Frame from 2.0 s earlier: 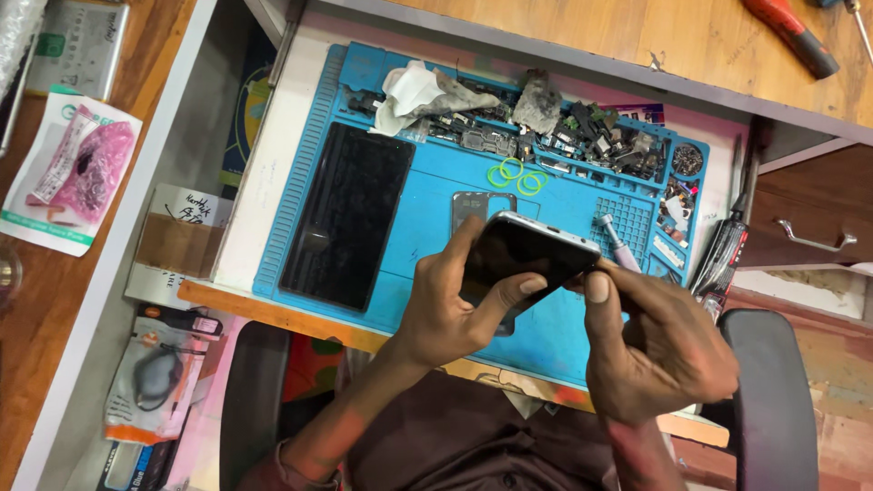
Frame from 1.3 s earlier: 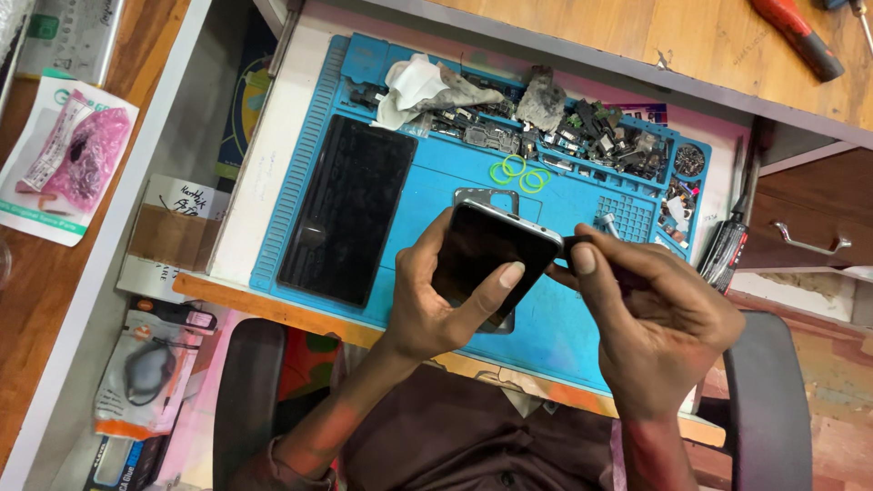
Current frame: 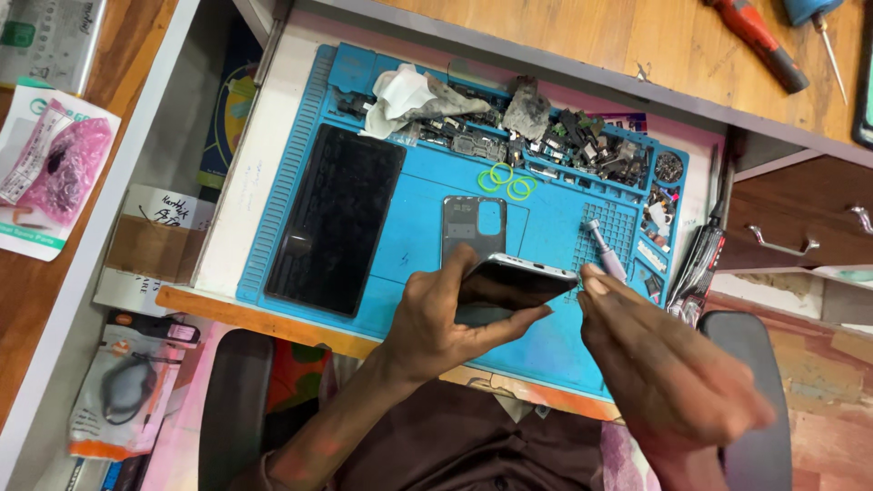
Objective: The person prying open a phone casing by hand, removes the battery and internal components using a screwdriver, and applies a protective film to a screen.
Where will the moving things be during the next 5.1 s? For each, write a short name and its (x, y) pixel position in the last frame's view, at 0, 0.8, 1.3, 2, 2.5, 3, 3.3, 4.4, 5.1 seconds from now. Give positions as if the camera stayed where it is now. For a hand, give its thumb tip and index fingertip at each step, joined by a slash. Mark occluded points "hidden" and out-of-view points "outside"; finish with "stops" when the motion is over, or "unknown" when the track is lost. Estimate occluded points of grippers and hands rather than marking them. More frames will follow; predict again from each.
black smartphone (screen and battery body): (513, 284) (514, 295) (535, 312) (538, 340) (547, 328) (523, 330) (531, 332) (476, 256) (500, 276)
left hand: (535, 318)/(496, 253) (537, 325)/(501, 280) (540, 329)/(504, 310) (545, 354)/(513, 314) (541, 324)/(514, 314) (545, 314)/(530, 322) (538, 314)/(534, 316) (496, 254)/(488, 221) (531, 291)/(514, 230)
right hand: (592, 283)/(605, 264) (582, 304)/(586, 282) (587, 305)/(590, 284) (593, 356)/(605, 326) (624, 438)/(590, 342) (631, 355)/(634, 332) (615, 348)/(656, 346) (525, 326)/(573, 327) (537, 285)/(591, 270)

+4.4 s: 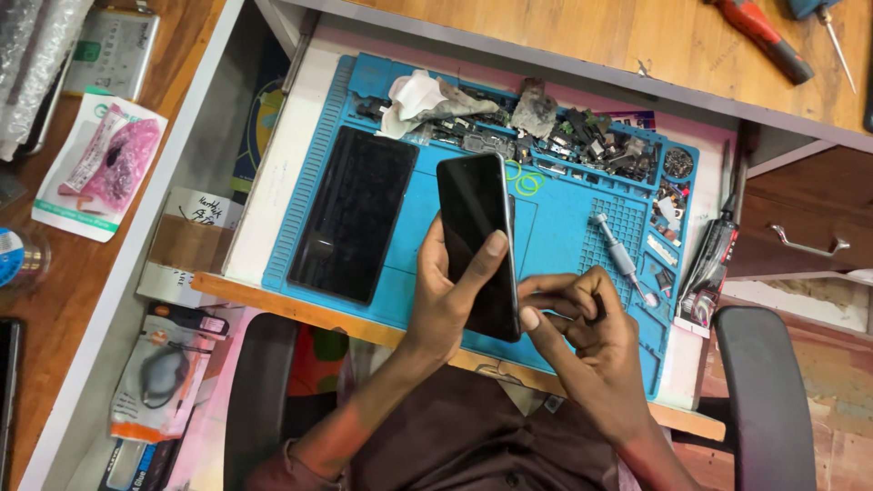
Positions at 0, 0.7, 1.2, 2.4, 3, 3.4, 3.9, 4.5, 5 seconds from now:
black smartphone (screen and battery body): (480, 245) (503, 264) (512, 274) (508, 277) (504, 275) (488, 270) (441, 263) (342, 237) (393, 274)
phone casing frame: hidden hidden hidden hidden hidden (523, 272) (521, 258) (486, 254) (487, 255)
thin dark pry card: hidden (614, 252) (632, 225) (637, 229) (637, 222) (621, 206) (650, 192) (568, 193) hidden
left hand: (498, 242)/(492, 213) (530, 275)/(516, 220) (534, 287)/(525, 233) (535, 289)/(521, 228) (535, 294)/(523, 229) (511, 294)/(486, 195) (421, 246)/(497, 203) (300, 220)/(381, 137) (354, 253)/(448, 183)
right hand: (528, 314)/(574, 314) (539, 273)/(590, 258) (576, 250)/(625, 223) (562, 241)/(617, 235) (573, 236)/(623, 221) (549, 216)/(598, 208) (576, 196)/(619, 192) (526, 201)/(551, 203) (558, 222)/(592, 235)

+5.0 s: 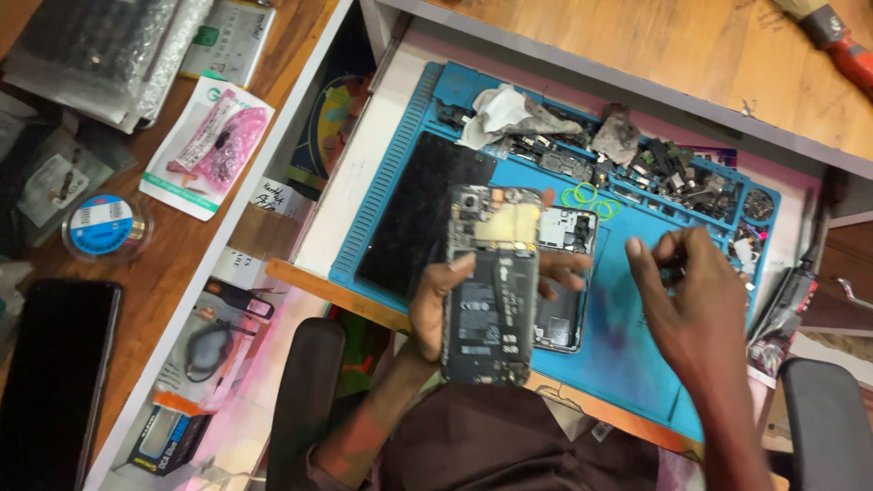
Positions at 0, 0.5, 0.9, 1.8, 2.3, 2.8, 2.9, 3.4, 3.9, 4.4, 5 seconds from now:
black smartphone (screen and battery body): (491, 286) (550, 319) (610, 317) (641, 323) (645, 320) (658, 307) (646, 304) (643, 307) (648, 299) (650, 308) (663, 319)
left hand: (465, 263)/(551, 203) (534, 313)/(553, 217) (646, 318)/(632, 245) (673, 302)/(688, 279) (687, 315)/(675, 296) (661, 403)/(663, 381) (656, 403)/(668, 380) (674, 402)/(680, 380) (658, 391)/(674, 361) (684, 392)/(696, 358) (744, 411)/(771, 375)
right hand: (637, 253)/(671, 269) (627, 318)/(645, 282) (639, 346)/(610, 306) (660, 337)/(624, 310) (673, 327)/(624, 300) (699, 318)/(650, 292) (683, 322)/(634, 297) (675, 325)/(630, 295) (671, 319)/(634, 289) (680, 325)/(635, 298) (702, 350)/(649, 306)

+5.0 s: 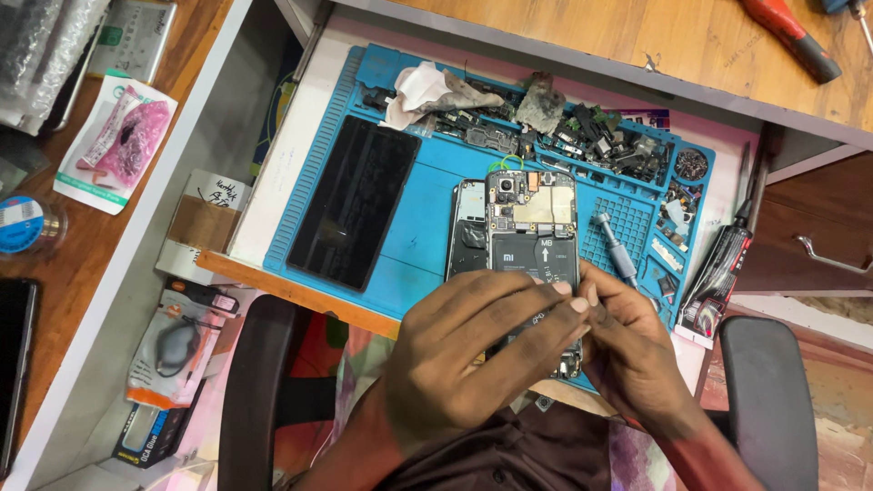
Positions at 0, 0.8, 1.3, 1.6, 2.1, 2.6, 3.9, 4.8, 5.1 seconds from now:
black smartphone (screen and battery body): (532, 267) (538, 272) (540, 272) (538, 272) (538, 270) (534, 269) (514, 271) (455, 237) (448, 234)
silver precision screwdriver: (619, 255) (619, 255) (619, 255) (619, 255) (619, 255) (619, 255) (619, 255) (560, 265) (531, 264)
left hand: (576, 344)/(582, 303) (547, 323)/(582, 299) (519, 331)/(551, 300) (506, 318)/(544, 286) (541, 352)/(540, 242) (544, 372)/(511, 228) (482, 239)/(530, 220) (437, 208)/(474, 183) (442, 216)/(462, 191)
right hand: (589, 297)/(551, 262) (590, 295)/(555, 256) (597, 288)/(546, 264) (594, 289)/(553, 256) (599, 287)/(553, 257) (592, 291)/(546, 260) (555, 288)/(525, 276) (552, 276)/(592, 207) (510, 275)/(568, 211)

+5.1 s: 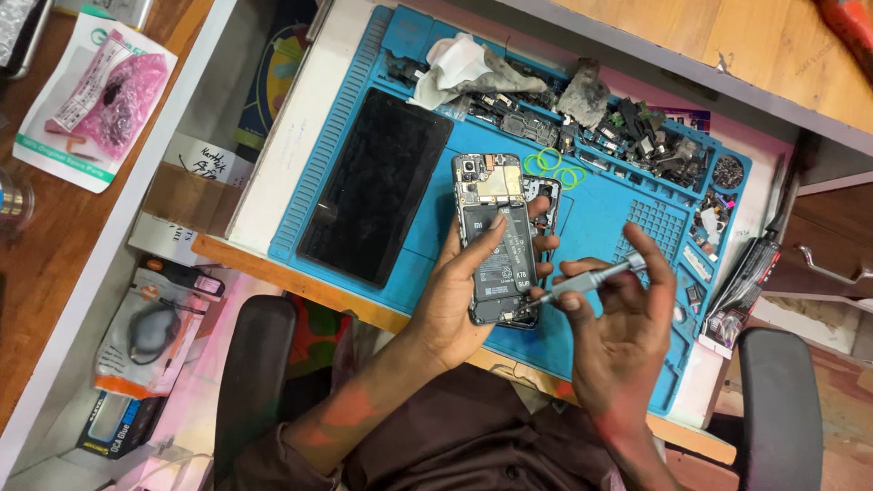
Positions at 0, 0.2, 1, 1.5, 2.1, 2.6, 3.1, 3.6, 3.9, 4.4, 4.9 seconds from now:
black smartphone (screen and battery body): (495, 239) (495, 238) (484, 234) (482, 234) (475, 229) (468, 228) (465, 229) (458, 224) (457, 225) (463, 230) (448, 229)
silver precision screwdriver: (587, 281) (579, 278) (533, 317) (548, 311) (543, 318) (548, 303) (632, 250) (623, 238) (629, 243) (568, 274) (534, 286)
left hand: (495, 219)/(512, 191) (495, 217)/(512, 189) (482, 212)/(503, 189) (479, 209)/(502, 187) (503, 235)/(500, 182) (497, 236)/(502, 183) (487, 233)/(496, 179) (473, 231)/(493, 182) (471, 228)/(478, 172) (486, 242)/(489, 187) (481, 230)/(482, 186)
right hand: (561, 290)/(632, 228) (560, 287)/(623, 226) (548, 310)/(557, 303) (595, 297)/(601, 278) (543, 321)/(594, 304) (568, 313)/(598, 271) (637, 252)/(639, 230) (631, 237)/(627, 224) (630, 238)/(633, 226) (549, 275)/(629, 236) (531, 280)/(575, 261)

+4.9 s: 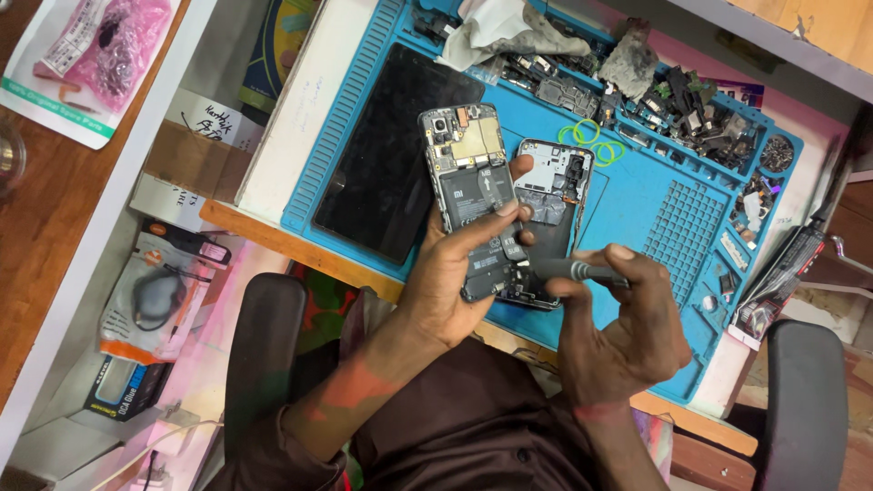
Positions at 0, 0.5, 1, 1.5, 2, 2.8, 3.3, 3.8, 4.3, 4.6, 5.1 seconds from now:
silver precision screwdriver: (566, 270) (574, 259) (566, 262) (613, 250) (645, 226) (653, 230) (560, 257) (528, 272) (535, 273) (537, 280) (641, 223)
left hand: (509, 206)/(510, 156) (507, 209)/(511, 163) (501, 206)/(493, 156) (503, 203)/(509, 157) (465, 183)/(482, 135) (430, 166)/(488, 141) (448, 171)/(510, 160) (457, 175)/(488, 155) (459, 179)/(483, 154) (463, 181)/(485, 153) (469, 180)/(494, 152)
right hand: (560, 262)/(614, 245) (587, 269)/(646, 219) (614, 259)/(636, 224) (608, 261)/(697, 209) (653, 229)/(645, 215) (650, 227)/(651, 214) (549, 261)/(622, 201) (566, 255)/(570, 224) (563, 269)/(585, 230) (581, 262)/(582, 235) (647, 225)/(642, 199)

